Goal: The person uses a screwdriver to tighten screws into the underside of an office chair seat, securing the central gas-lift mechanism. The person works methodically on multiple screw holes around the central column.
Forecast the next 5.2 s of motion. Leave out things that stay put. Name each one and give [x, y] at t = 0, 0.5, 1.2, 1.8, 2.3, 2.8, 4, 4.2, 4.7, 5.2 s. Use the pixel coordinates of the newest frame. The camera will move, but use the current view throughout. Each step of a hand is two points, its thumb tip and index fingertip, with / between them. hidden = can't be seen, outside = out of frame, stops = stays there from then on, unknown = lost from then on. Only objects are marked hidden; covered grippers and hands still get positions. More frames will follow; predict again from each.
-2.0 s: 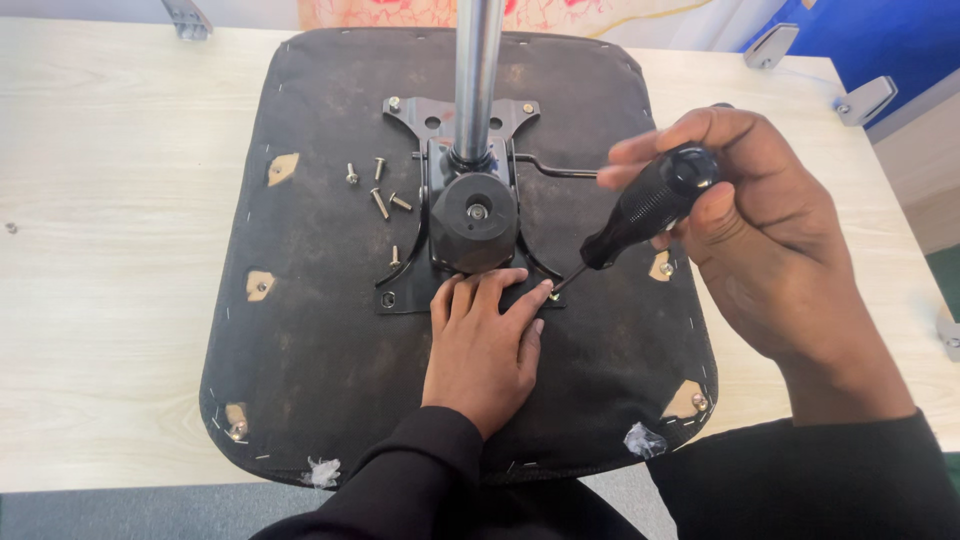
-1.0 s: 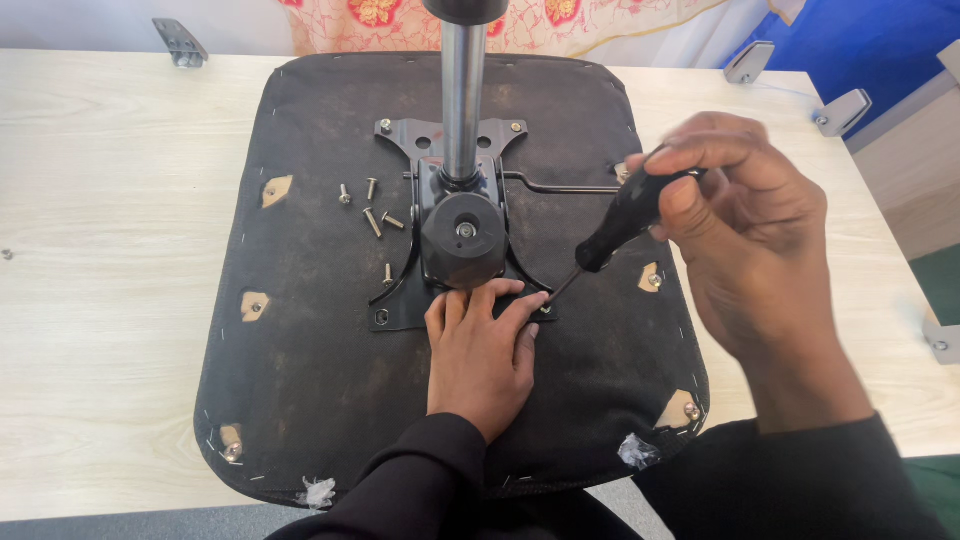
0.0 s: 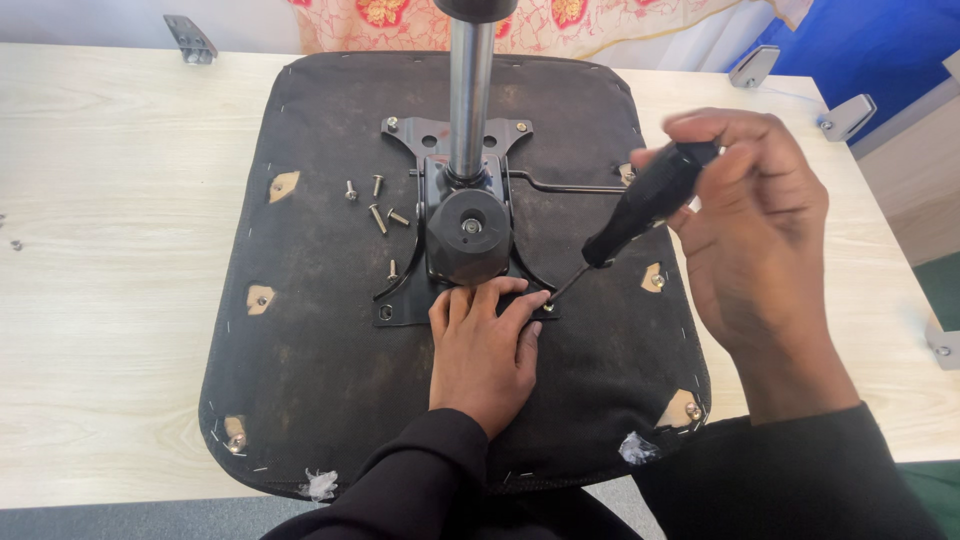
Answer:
black-handled screwdriver: [630, 219] [638, 215] [623, 216] [636, 220] [649, 218] stops
right hand: [735, 148]/[694, 135] [742, 148]/[708, 134] [657, 176]/[650, 135] [690, 166]/[685, 139] [698, 163]/[712, 129] [707, 154]/[696, 119] [745, 144]/[713, 119] [760, 156]/[724, 134] [754, 159]/[731, 129] [748, 141]/[722, 131]

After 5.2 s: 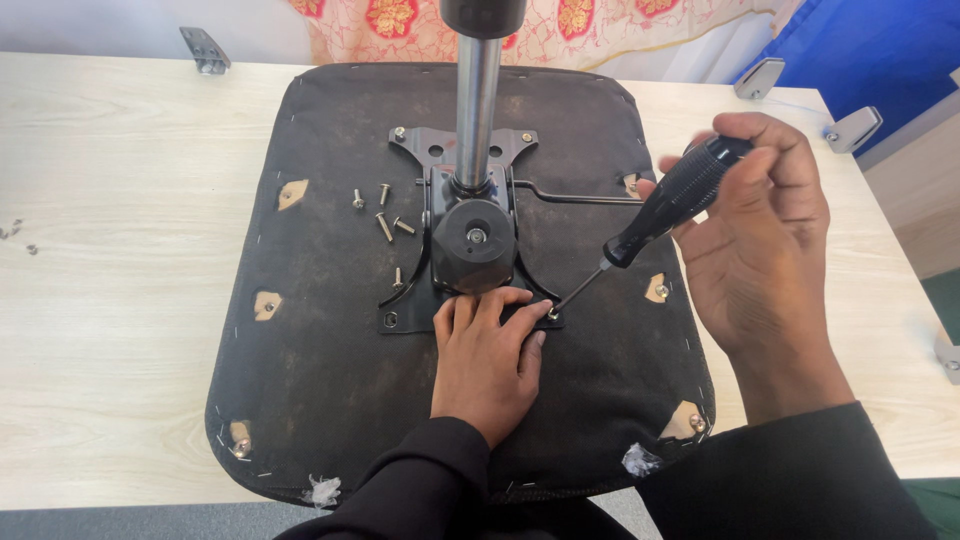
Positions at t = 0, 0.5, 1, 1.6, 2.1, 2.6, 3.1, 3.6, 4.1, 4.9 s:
right hand: [749, 151]/[724, 141] [738, 149]/[717, 120] [749, 130]/[723, 121] [729, 138]/[721, 122] [753, 124]/[727, 108] [712, 141]/[720, 104] [706, 144]/[700, 116] [699, 137]/[698, 112] [715, 129]/[692, 116] [747, 137]/[720, 113]

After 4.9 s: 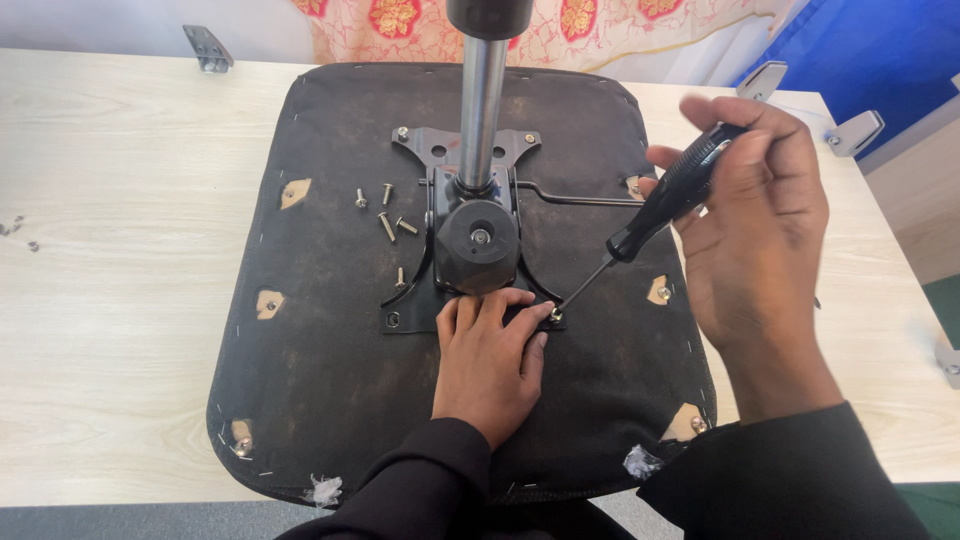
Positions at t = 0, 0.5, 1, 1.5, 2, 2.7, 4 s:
right hand: [750, 141]/[723, 117] [766, 150]/[727, 122] [786, 142]/[743, 122] [756, 158]/[729, 113] [765, 155]/[731, 125] [710, 146]/[722, 106] [757, 141]/[722, 99]

